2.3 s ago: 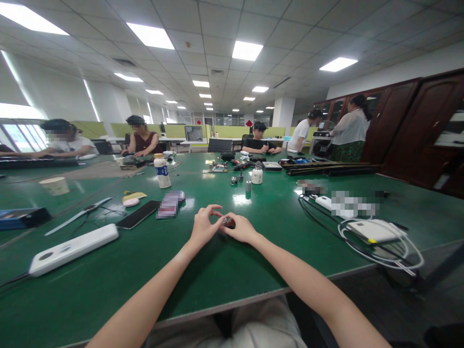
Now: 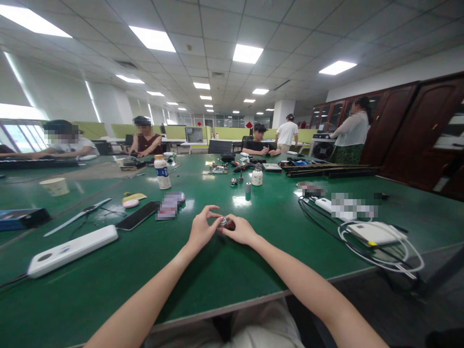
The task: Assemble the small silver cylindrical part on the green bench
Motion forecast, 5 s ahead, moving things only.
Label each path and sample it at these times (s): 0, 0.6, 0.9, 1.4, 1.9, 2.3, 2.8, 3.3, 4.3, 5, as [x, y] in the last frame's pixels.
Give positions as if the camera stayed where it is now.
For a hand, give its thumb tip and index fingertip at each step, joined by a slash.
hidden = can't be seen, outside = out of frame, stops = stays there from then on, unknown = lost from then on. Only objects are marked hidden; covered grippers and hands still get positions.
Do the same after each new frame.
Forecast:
left hand: [222, 218]/[219, 209] [222, 220]/[223, 211] [222, 218]/[221, 211] [224, 219]/[221, 211] [224, 219]/[223, 211] [223, 218]/[222, 211] [224, 219]/[223, 212] [223, 219]/[223, 211] [213, 223]/[211, 217] [224, 218]/[222, 211]

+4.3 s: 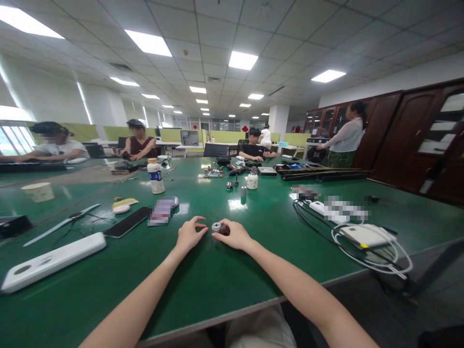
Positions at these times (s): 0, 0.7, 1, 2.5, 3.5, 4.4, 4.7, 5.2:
left hand: [207, 228]/[206, 222] [218, 223]/[216, 216] [218, 224]/[217, 217] [217, 223]/[215, 215] [218, 224]/[216, 212] [219, 223]/[214, 212] [218, 223]/[214, 211] [210, 217]/[204, 208]

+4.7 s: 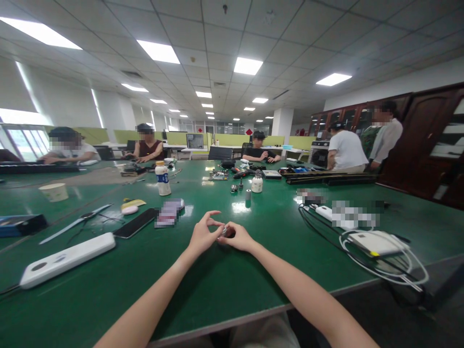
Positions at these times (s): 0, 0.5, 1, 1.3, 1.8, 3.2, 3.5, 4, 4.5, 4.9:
left hand: [224, 226]/[220, 213] [216, 220]/[210, 210] [216, 223]/[213, 215] [224, 226]/[221, 218] [224, 227]/[223, 217] [224, 227]/[221, 214] [223, 228]/[221, 214] [224, 227]/[221, 214] [224, 226]/[220, 214] [214, 233]/[212, 224]

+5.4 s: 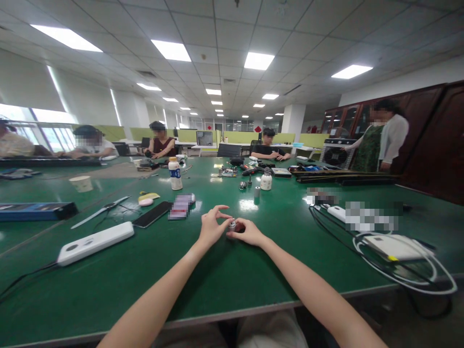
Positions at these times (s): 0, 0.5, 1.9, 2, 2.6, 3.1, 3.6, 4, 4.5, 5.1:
left hand: [232, 219]/[229, 209] [234, 222]/[231, 212] [235, 223]/[232, 213] [234, 222]/[232, 214] [233, 222]/[231, 211] [233, 222]/[231, 211] [233, 222]/[231, 211] [233, 223]/[232, 211] [232, 222]/[232, 211] [224, 225]/[223, 216]

